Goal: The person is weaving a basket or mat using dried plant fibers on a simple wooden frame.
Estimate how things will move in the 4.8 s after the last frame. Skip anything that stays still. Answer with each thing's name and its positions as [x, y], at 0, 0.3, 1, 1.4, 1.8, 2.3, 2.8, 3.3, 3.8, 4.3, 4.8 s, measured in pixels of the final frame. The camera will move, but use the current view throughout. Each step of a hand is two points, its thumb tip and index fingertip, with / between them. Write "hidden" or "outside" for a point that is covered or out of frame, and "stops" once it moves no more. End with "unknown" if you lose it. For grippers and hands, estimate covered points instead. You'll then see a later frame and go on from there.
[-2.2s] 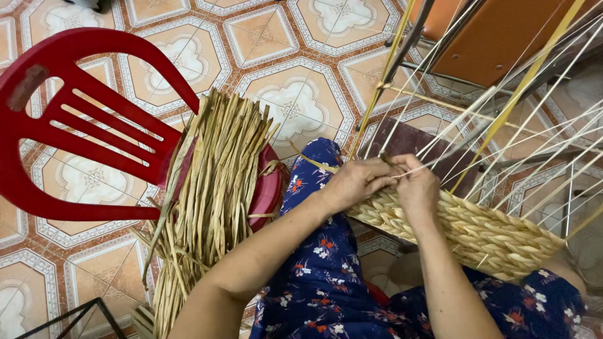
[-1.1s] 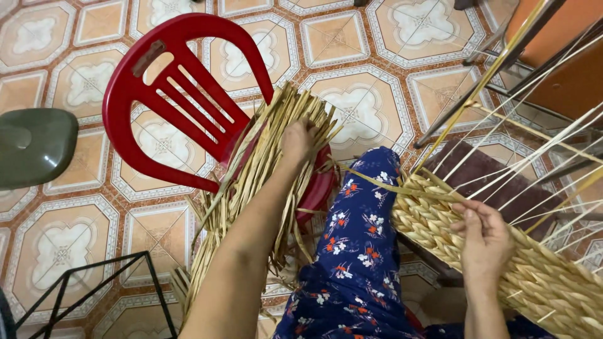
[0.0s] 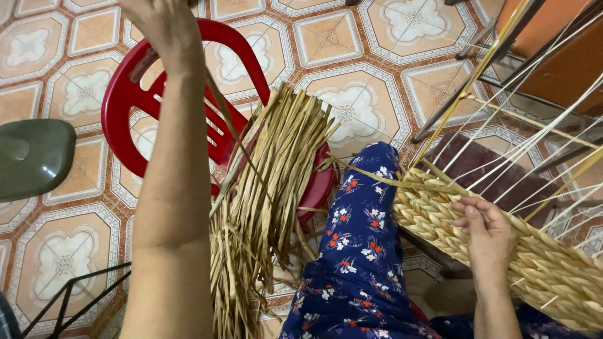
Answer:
woven fiber panel on a frame: [509, 240] [513, 246] [518, 253] [520, 256] [519, 253] [513, 248] [511, 243] [510, 244] [493, 236] [495, 234] [498, 235]
dried plant fiber strand: [240, 146] [230, 45] [325, 161] [324, 170] [323, 164] [321, 167] [326, 164] [319, 175] [311, 185] [329, 185] [330, 183]
left hand: outside [413, 80]/[429, 64] [443, 199]/[448, 183] [437, 195]/[439, 188] [418, 193]/[425, 181] [439, 186]/[424, 172] [430, 179]/[438, 161] [416, 147]/[433, 160] [396, 172]/[394, 173] [298, 133]/[287, 134] [294, 114]/[296, 114]
right hand: [471, 209]/[464, 203] [468, 202]/[470, 189] [455, 211]/[457, 211] [455, 201]/[456, 196] [477, 186]/[472, 188] [435, 187]/[438, 184] [444, 181]/[447, 177] [440, 180]/[438, 174] [447, 178]/[449, 175] stops

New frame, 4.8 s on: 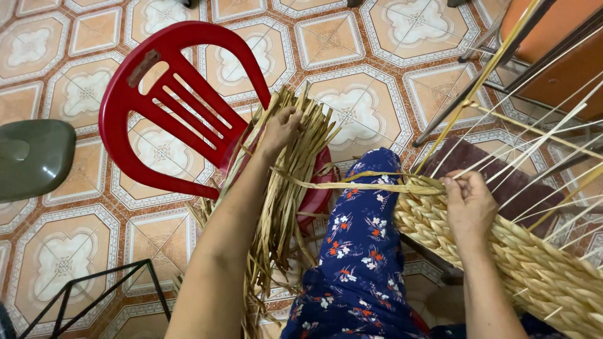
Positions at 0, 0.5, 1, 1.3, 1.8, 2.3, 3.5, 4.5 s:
woven fiber panel on a frame: [504, 240] [501, 243] [499, 241] [502, 242] [506, 242] [517, 253] stops
dried plant fiber strand: [334, 186] [336, 188] [336, 187] [338, 187] [336, 187] [335, 192] [317, 193] [315, 201]
dried plant fiber strand: hidden hidden hidden hidden [289, 141] hidden [343, 170] [339, 192]
left hand: [298, 116]/[300, 116] [326, 146]/[325, 141] [317, 141]/[316, 136] [313, 143]/[314, 135] [290, 78]/[299, 81] [417, 95]/[435, 90] [440, 202]/[436, 190] [427, 213]/[433, 191]
right hand: [449, 181]/[451, 180] [449, 182]/[450, 182] [449, 181]/[450, 181] [448, 183]/[449, 181] [452, 182]/[452, 182] [452, 185]/[455, 184] [447, 215]/[451, 214] [448, 182]/[449, 186]

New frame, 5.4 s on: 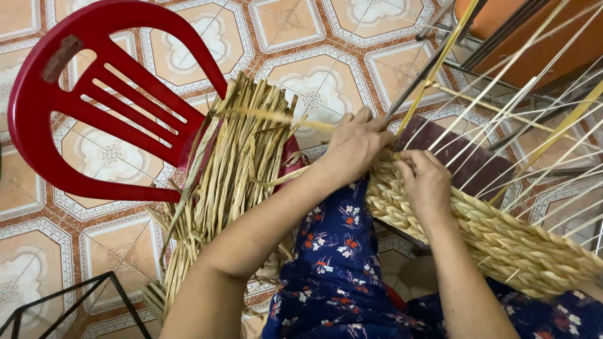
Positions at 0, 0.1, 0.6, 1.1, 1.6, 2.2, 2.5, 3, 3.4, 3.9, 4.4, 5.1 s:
woven fiber panel on a frame: [479, 221] [478, 219] [483, 224] [486, 226] [485, 222] [491, 221] [490, 221] [485, 222] [489, 228] [493, 218] [494, 220] [490, 230]
dried plant fiber strand: [301, 122] [315, 101] [389, 71] [302, 157] [315, 143] [360, 73] [404, 78] [376, 121] [362, 125] [337, 140] [332, 118] [343, 123]
dried plant fiber strand: [292, 175] [300, 171] [318, 177] [362, 177] [316, 167] [321, 134] [368, 158] [380, 162] [377, 162] [377, 162] [377, 162] [335, 154]
left hand: [388, 162]/[385, 150] [397, 155]/[392, 146] [393, 122]/[402, 135] [380, 159]/[367, 154] [378, 160]/[382, 150] [404, 140]/[390, 135] [397, 133]/[406, 126] [377, 129]/[384, 137] [381, 130]/[379, 138] [361, 109]/[365, 118] [263, 73]/[279, 80] [379, 158]/[378, 162]
right hand: [396, 165]/[399, 162] [402, 160]/[405, 158] [413, 158]/[411, 154] [406, 158]/[405, 156] [408, 161]/[404, 157] [406, 148]/[412, 144] [408, 141]/[410, 143] [399, 157]/[395, 148] [457, 161]/[450, 150] [476, 181]/[471, 170] [463, 180]/[457, 172] [382, 142]/[376, 142]

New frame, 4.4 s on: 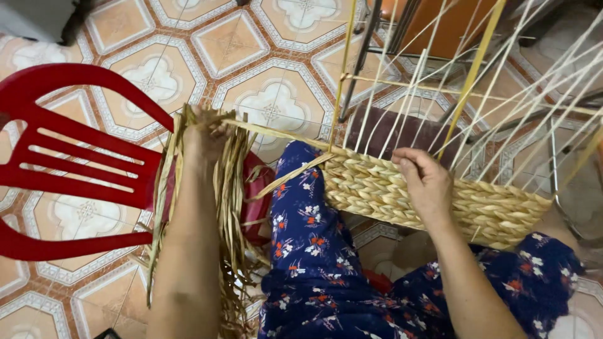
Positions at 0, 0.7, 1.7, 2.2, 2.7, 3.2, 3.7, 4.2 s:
woven fiber panel on a frame: [438, 193] [440, 203] [442, 203] [441, 200] [432, 192] [429, 182] [446, 173] [452, 182]
dried plant fiber strand: [278, 134] [285, 137] [318, 121] [307, 134] [307, 130] [300, 133] [303, 131] [301, 157]
dried plant fiber strand: [297, 171] [274, 170] [349, 129] [405, 142] [460, 182] [445, 174] [457, 173] [472, 183]
left hand: [200, 109]/[218, 112] [328, 161]/[330, 164] [343, 154]/[347, 160] [338, 148]/[338, 163] [341, 147]/[338, 170] [332, 147]/[334, 158] [337, 144]/[335, 151] [332, 166]/[330, 176]
right hand: [402, 163]/[396, 157] [325, 146]/[321, 146] [353, 146]/[357, 129] [384, 173]/[378, 168] [524, 195]/[522, 192] [540, 192]/outside [528, 184]/[592, 169] [529, 195]/[525, 192]

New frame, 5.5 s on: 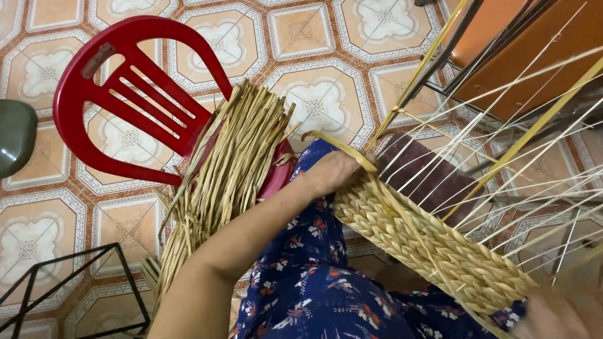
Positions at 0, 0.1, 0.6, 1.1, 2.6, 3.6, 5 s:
dried plant fiber strand: [344, 148] [348, 146] [348, 144] [435, 163] [391, 180] [456, 145] [435, 209]
dried plant fiber strand: [433, 259] [430, 247] [381, 250] [398, 247] [393, 242] [374, 208] [383, 200]
left hand: [359, 167]/[371, 163] [364, 168]/[372, 162] [363, 169]/[364, 152] [368, 171]/[371, 164] [372, 158]/[379, 158] [379, 163]/[377, 165] [396, 169]/[393, 154]

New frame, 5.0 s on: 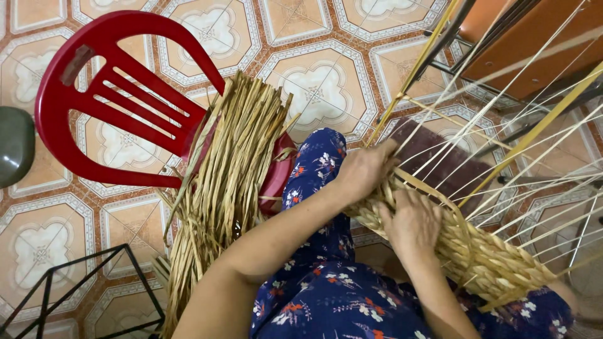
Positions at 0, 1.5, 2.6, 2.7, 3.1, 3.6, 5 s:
dried plant fiber strand: [443, 200] [451, 177] [426, 203] [407, 186] [470, 195] hidden [442, 191]
dried plant fiber strand: [388, 193] [400, 201] [388, 201] hidden hidden hidden hidden
left hand: [400, 160]/[395, 144] [393, 166]/[394, 166] [398, 164]/[395, 157] [397, 166]/[396, 163] [400, 177]/[394, 169] [407, 179]/[401, 179] [417, 191]/[402, 184]
right hand: [381, 204]/[401, 193] [449, 183]/[444, 181] [394, 217]/[402, 207] [409, 210]/[411, 200] [418, 194]/[417, 181] [456, 201]/[442, 191] [436, 209]/[443, 198]

